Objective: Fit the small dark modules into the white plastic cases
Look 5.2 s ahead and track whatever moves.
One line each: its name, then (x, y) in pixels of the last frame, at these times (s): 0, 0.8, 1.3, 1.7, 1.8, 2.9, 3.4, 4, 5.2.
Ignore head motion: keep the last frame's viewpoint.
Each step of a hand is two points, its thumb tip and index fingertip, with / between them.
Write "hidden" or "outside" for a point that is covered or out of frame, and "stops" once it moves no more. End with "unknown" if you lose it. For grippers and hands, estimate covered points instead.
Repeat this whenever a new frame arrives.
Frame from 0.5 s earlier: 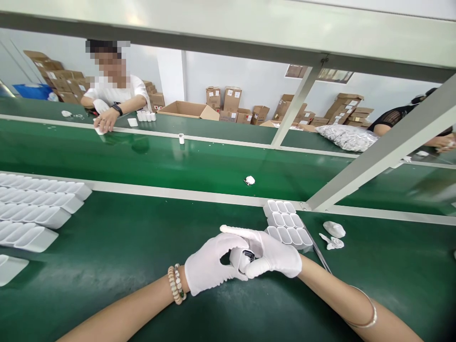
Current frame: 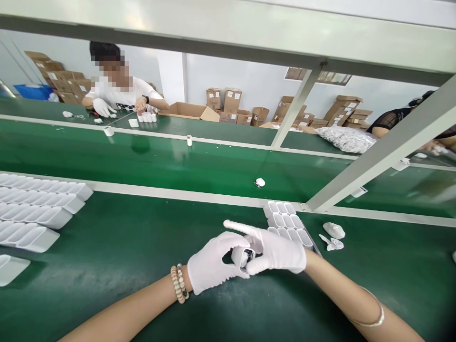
white plastic case with dark module inside: (242, 256) (232, 254) (232, 258) (235, 258) (235, 259) (239, 250) (246, 244) hidden (284, 188)
small dark module with white top: (259, 182) (259, 182) (259, 182) (259, 182) (259, 182) (259, 182) (259, 182) (259, 182) (241, 233)
white plastic case: hidden hidden hidden hidden hidden hidden hidden (271, 237) (226, 238)
left hand: (249, 281)/(249, 257) (246, 263)/(241, 237) (245, 264)/(248, 244) (247, 272)/(248, 251) (248, 274)/(247, 255) (245, 269)/(246, 239) (239, 253)/(237, 232) (274, 254)/(272, 249) (231, 248)/(226, 219)
right hand: (246, 273)/(226, 221) (232, 228)/(223, 217) (228, 252)/(218, 227) (233, 262)/(220, 246) (234, 265)/(222, 251) (239, 235)/(225, 215) (227, 255)/(222, 225) unknown

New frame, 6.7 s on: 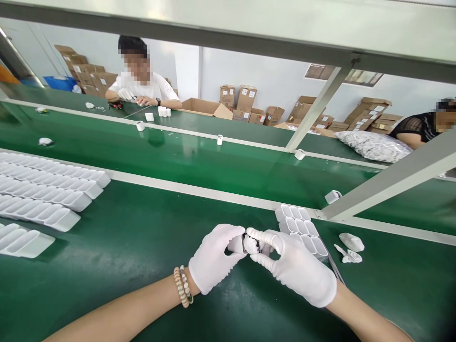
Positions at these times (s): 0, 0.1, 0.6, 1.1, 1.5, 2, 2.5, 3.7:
white plastic case: (236, 244) (236, 245) (236, 244) (243, 247) (246, 256) (244, 269) (282, 188) (313, 201)
bunch of white plastic cases: (300, 229) (300, 229) (300, 229) (300, 229) (300, 229) (300, 229) (300, 229) (252, 226)
left hand: (242, 252)/(247, 236) (241, 254)/(248, 237) (240, 255)/(241, 232) (245, 262)/(242, 229) (250, 268)/(253, 242) (246, 270)/(245, 274) (242, 257)/(246, 239) (249, 204)/(238, 191)
right hand: (252, 254)/(252, 255) (251, 254)/(247, 251) (244, 259)/(244, 240) (239, 266)/(242, 254) (245, 259)/(246, 263) (243, 271)/(247, 278) (276, 188)/(281, 179) (264, 216)/(261, 197)

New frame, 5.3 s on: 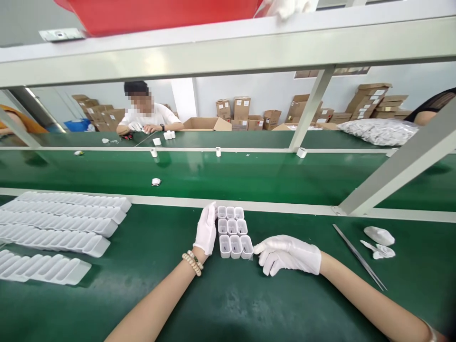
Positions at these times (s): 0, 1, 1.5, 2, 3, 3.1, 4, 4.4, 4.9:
white plastic case: (222, 212) (167, 232) (146, 240) (163, 228) hidden hidden hidden hidden hidden
small dark module with white top: (156, 181) (156, 181) (156, 181) (156, 181) (253, 198) (258, 204) (253, 214) (251, 219) (252, 218)
left hand: (215, 211)/(219, 208) (226, 218)/(219, 219) (223, 211)/(218, 210) (228, 212)/(224, 207) (226, 203)/(226, 168) (227, 206)/(234, 168) (228, 215)/(246, 194) (232, 221)/(252, 200) (248, 222)/(248, 197)
right hand: (265, 244)/(254, 252) (268, 246)/(259, 252) (267, 237)/(257, 230) (228, 193)/(222, 184) (253, 211)/(252, 186) (255, 219)/(253, 195) (252, 224)/(246, 211) (249, 232)/(242, 227) (243, 238)/(235, 217)

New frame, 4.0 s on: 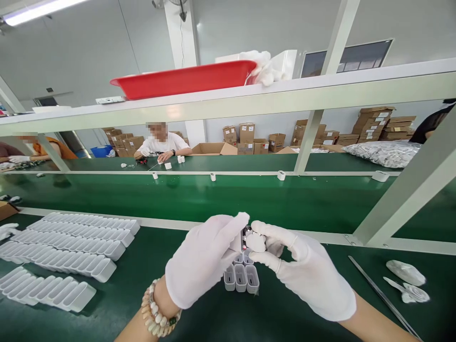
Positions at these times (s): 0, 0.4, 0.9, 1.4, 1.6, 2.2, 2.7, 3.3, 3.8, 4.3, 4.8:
white plastic case: (237, 241) hidden hidden (272, 227) (273, 217) (276, 215) (290, 216) stops
left hand: (230, 241)/(246, 220) (234, 247)/(251, 226) (249, 249)/(247, 223) (227, 223)/(227, 207) (221, 230)/(223, 238) (222, 241)/(224, 241) (223, 242)/(225, 241) (223, 241)/(225, 242) (223, 241)/(225, 241) (223, 242)/(224, 242) (224, 242)/(232, 233)
right hand: (254, 252)/(249, 237) (251, 260)/(245, 254) (244, 266)/(236, 243) (263, 209)/(270, 218) (265, 205)/(269, 213) (269, 219)/(268, 212) (258, 229)/(270, 240) (259, 228)/(271, 239) (258, 226)/(271, 239) stops

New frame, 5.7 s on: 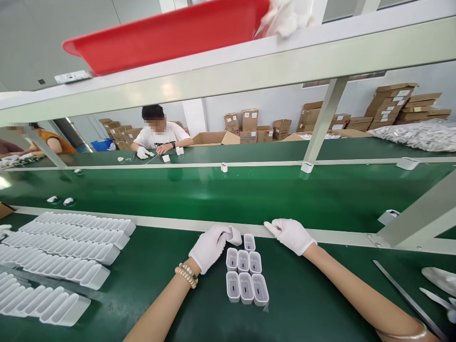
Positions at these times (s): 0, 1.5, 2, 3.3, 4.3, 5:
left hand: (223, 237)/(231, 235) (229, 245)/(229, 224) (230, 246)/(229, 224) (232, 248)/(234, 225) stops

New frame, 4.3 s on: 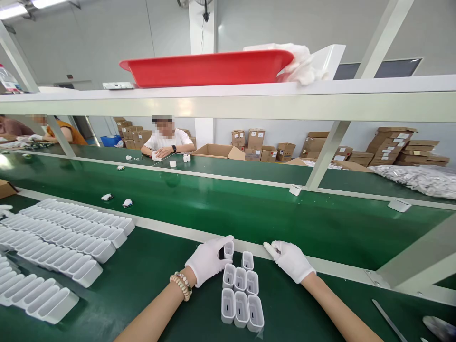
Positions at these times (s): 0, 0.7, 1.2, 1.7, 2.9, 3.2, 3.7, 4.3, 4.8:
small dark module with white top: (128, 203) (128, 203) (128, 203) (128, 203) (128, 203) (128, 203) (128, 203) (128, 203) (154, 232)
left hand: (227, 264)/(233, 240) (227, 264)/(233, 240) (230, 265)/(234, 241) (231, 263)/(234, 241) (230, 264)/(234, 241) (230, 264)/(234, 241) (230, 264)/(234, 241) (235, 264)/(238, 243) (236, 260)/(235, 250)
right hand: (265, 244)/(280, 261) (265, 244)/(279, 260) (266, 247)/(280, 261) (267, 246)/(280, 261) (267, 246)/(280, 260) (266, 246)/(280, 260) (267, 246)/(281, 259) (246, 232)/(244, 232) (216, 227)/(213, 218)

